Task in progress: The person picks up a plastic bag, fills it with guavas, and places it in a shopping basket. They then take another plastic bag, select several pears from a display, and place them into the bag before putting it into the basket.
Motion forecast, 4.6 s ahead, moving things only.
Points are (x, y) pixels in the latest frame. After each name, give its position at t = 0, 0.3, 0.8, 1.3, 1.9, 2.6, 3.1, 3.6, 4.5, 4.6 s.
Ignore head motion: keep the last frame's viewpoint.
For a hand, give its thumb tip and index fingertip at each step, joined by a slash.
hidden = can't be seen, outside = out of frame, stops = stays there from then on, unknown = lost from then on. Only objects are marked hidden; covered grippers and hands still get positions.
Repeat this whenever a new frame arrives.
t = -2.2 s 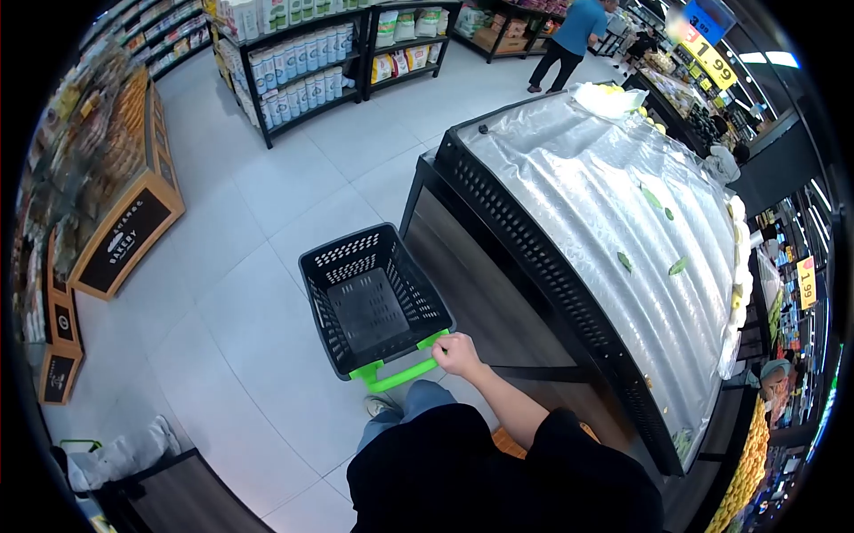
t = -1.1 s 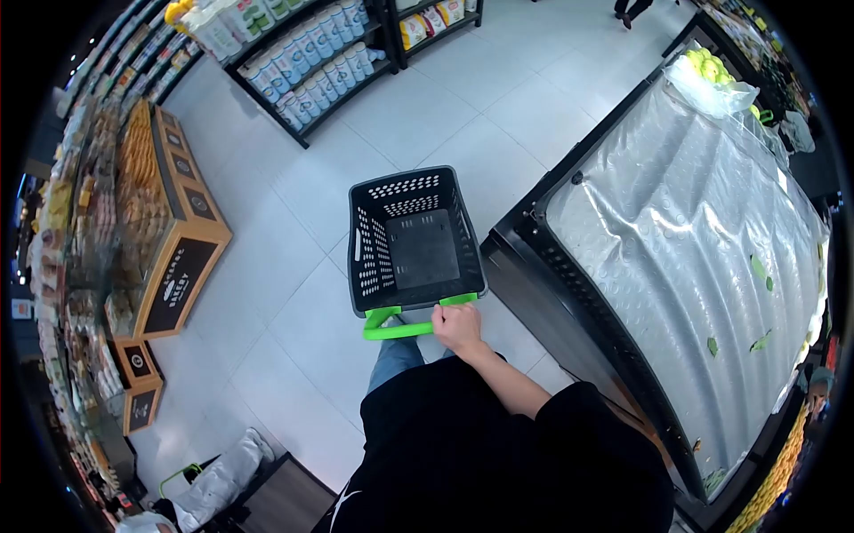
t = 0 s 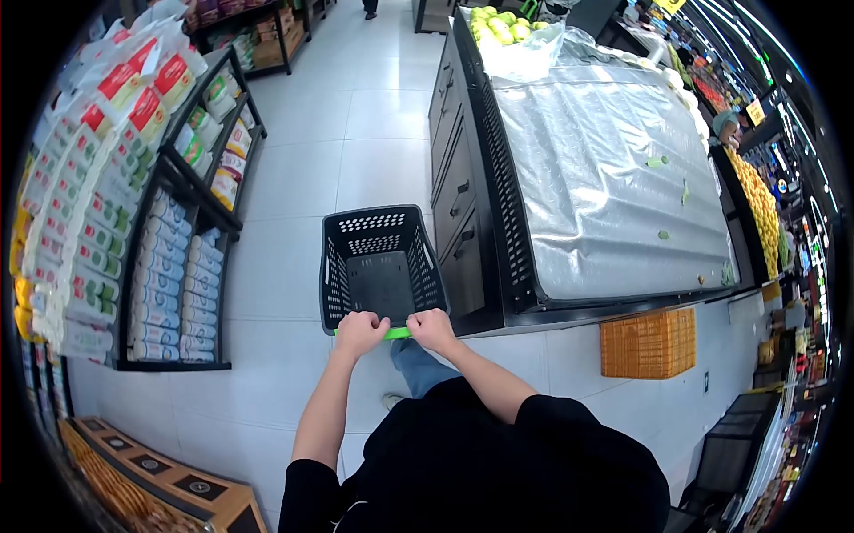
black shopping basket with green handle: (382, 270) (380, 234) (391, 172) (393, 126) (393, 99) (401, 71) (404, 62) stops
clear plastic bag: (523, 57) (523, 57) (523, 57) (523, 57) (523, 57) (523, 57) (523, 57) (523, 57) (511, 18) (493, 20)
left hand: (384, 319)/(374, 330) (372, 267)/(361, 276) (374, 181)/(365, 189) (385, 117)/(378, 126) (393, 82)/(387, 89) (397, 55)/(391, 59) (399, 47)/(391, 51) (404, 43)/(402, 47) (467, 7)/outside (465, 12)/(485, 1)
right hand: (410, 315)/(414, 324) (396, 267)/(400, 277) (398, 176)/(399, 187) (404, 115)/(407, 124) (407, 85)/(410, 92) (409, 54)/(411, 62) (410, 42)/(411, 49) (437, 33)/(439, 35) (487, 2)/(488, 4) (476, 4)/(478, 7)

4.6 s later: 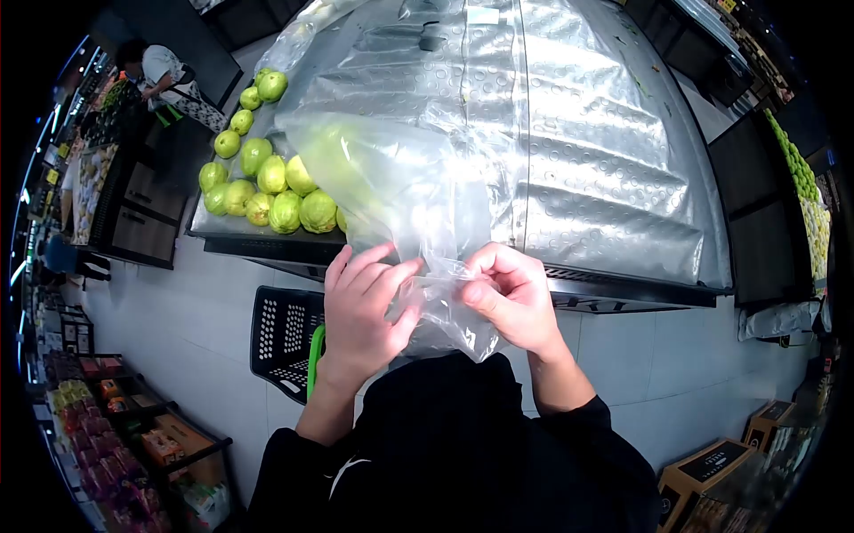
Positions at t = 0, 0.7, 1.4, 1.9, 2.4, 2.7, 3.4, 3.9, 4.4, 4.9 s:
clear plastic bag: (420, 220) (393, 317) (360, 329) (335, 316) (403, 218) (449, 200) (462, 197) (432, 179) stops
large green guava: (328, 144) (328, 144) (328, 144) (328, 144) (328, 144) (328, 144) (328, 144) (332, 134) (320, 126) (362, 183)
left hand: (410, 303)/(397, 240) (341, 354)/(321, 348) (285, 330)/(295, 312) (290, 332)/(279, 266) (299, 266)/(289, 233) (411, 207)/(430, 207) (430, 221)/(442, 201) (323, 142)/(321, 97) (315, 146)/(304, 101) (315, 195)/(347, 153)
right hand: (463, 292)/(465, 284) (453, 295)/(460, 287) (418, 321)/(408, 295) (406, 344)/(390, 301) (476, 240)/(456, 164) (495, 206)/(481, 171) (491, 220)/(490, 195) (457, 186)/(456, 177) (401, 208)/(403, 203) (390, 159)/(356, 183)

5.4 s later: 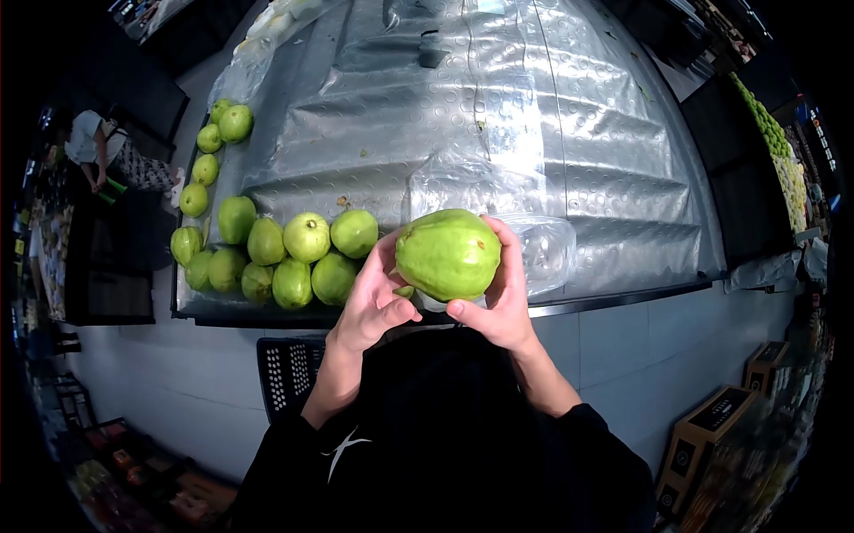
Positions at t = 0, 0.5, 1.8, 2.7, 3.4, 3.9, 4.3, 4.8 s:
clear plastic bag: (531, 256) (531, 256) (514, 261) (503, 273) stops
large green guava: (448, 255) (429, 269) (501, 255) (522, 275) stops
round green guava: (354, 232) (354, 232) (354, 232) (355, 233) (358, 228) (402, 267) (429, 267) (426, 266)
left hand: (411, 307)/(408, 228) (417, 302)/(407, 232) (456, 287)/(454, 242) (377, 264)/(362, 229) (369, 263)/(330, 209) (385, 306)/(389, 233) (441, 309)/(399, 235) (407, 283)/(409, 231)
right hand: (447, 307)/(483, 215) (451, 321)/(480, 230) (498, 275)/(522, 231) (518, 298)/(526, 246) (473, 293)/(471, 282) (440, 277)/(423, 247) (461, 264)/(435, 241) (437, 309)/(460, 227)

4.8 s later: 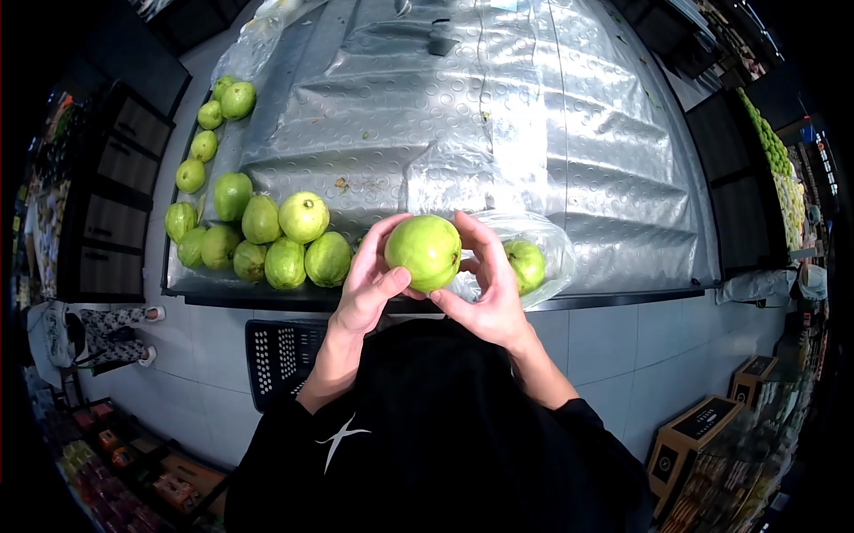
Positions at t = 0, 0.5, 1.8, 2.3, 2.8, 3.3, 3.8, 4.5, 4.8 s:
round green guava: (423, 252) (498, 253) (464, 255) stops
oblong green guava: (232, 196) (232, 196) (228, 192) (213, 188) (429, 291) (403, 282) (381, 291) (492, 299) (485, 300)
left hand: (404, 266)/(408, 215) (463, 301)/(441, 246) (241, 190)/(205, 183) (233, 195)/(193, 173) (440, 349)/(411, 242) (436, 316)/(365, 252) (413, 331)/(338, 271) (498, 347)/(458, 247) (495, 344)/(470, 264)
right hand: (432, 295)/(460, 214) (494, 290)/(525, 218) (470, 278)/(469, 274) (392, 318)/(391, 312) (469, 299)/(446, 260) (453, 310)/(457, 250) (437, 293)/(416, 249) (506, 338)/(522, 244) (505, 338)/(519, 251)

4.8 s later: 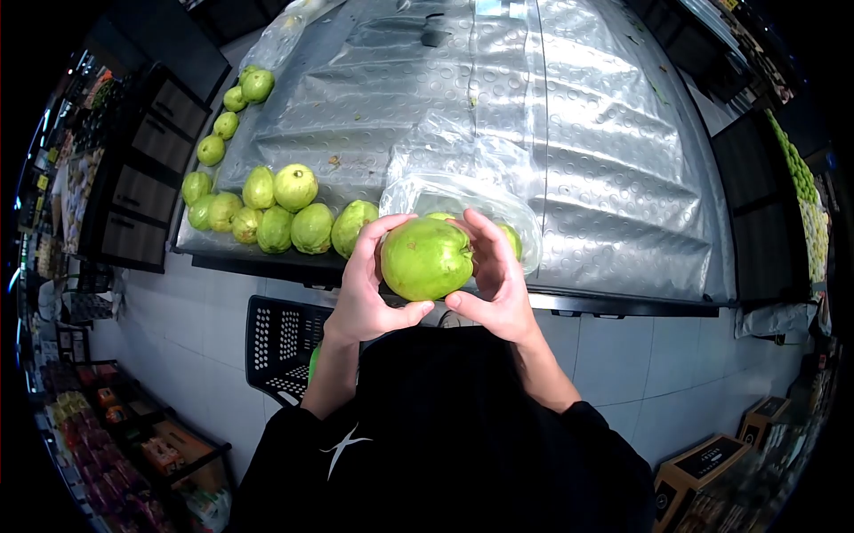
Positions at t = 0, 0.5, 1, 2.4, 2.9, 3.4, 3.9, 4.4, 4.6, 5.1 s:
oblong green guava: (427, 259) (490, 256) (456, 219) (462, 201) stops
pale green guava: (295, 187) (295, 187) (295, 187) (295, 187) (288, 162) (311, 227) (332, 277) (296, 279) (305, 281) (304, 291)
left hand: (433, 308)/(409, 218) (417, 290)/(393, 218) (411, 210)/(423, 157) (293, 194)/(274, 148) (303, 176)/(272, 141) (322, 265)/(278, 199) (303, 317)/(275, 238) (281, 319)/(266, 249) (291, 313)/(258, 258) (261, 317)/(293, 259)
right hand: (443, 302)/(467, 211) (486, 298)/(509, 221) (460, 248)/(471, 193) (476, 252)/(472, 245) (463, 276)/(461, 269) (415, 296)/(400, 265) (336, 310)/(342, 249) (290, 308)/(305, 246) (301, 287)/(316, 258) (289, 328)/(310, 243)

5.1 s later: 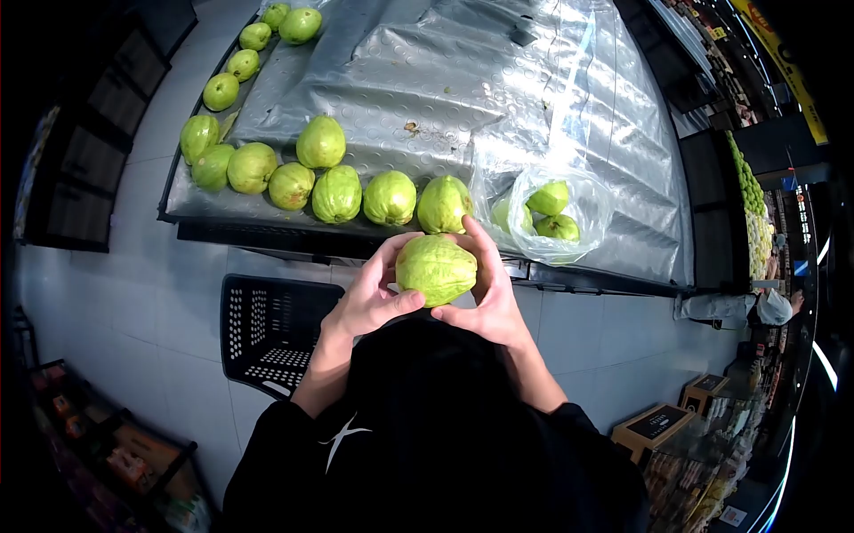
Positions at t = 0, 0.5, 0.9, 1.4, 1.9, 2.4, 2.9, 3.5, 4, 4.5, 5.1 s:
clear plastic bag: (554, 213) (554, 213) (554, 213) (569, 205) (583, 198) (564, 197) (562, 190) (566, 198) (536, 191) stops
pale green guava: (435, 269) (459, 271) (558, 244) (529, 206) (507, 186) (483, 194) (493, 184) stops
pear-shaped green guava: (320, 143) (320, 143) (320, 143) (320, 143) (320, 143) (320, 143) (320, 143) (320, 143) (320, 143) (323, 136) (409, 213)
left hand: (422, 302)/(418, 233) (472, 309)/(448, 231) (564, 258)/(544, 202) (542, 202)/(563, 151) (568, 205)/(590, 143) (537, 199)/(562, 135) (548, 179)/(570, 117) (546, 196)/(568, 119) (466, 195)/(471, 136) (343, 154)/(305, 122) (418, 246)/(394, 181)
right hand: (434, 312)/(465, 218) (486, 301)/(484, 229) (593, 271)/(605, 213) (579, 228)/(589, 178) (559, 217)/(565, 171) (531, 222)/(539, 176) (591, 226)/(595, 172) (584, 244)/(581, 193) (569, 222)/(589, 169) (492, 247)/(492, 240) (472, 239)/(454, 220)

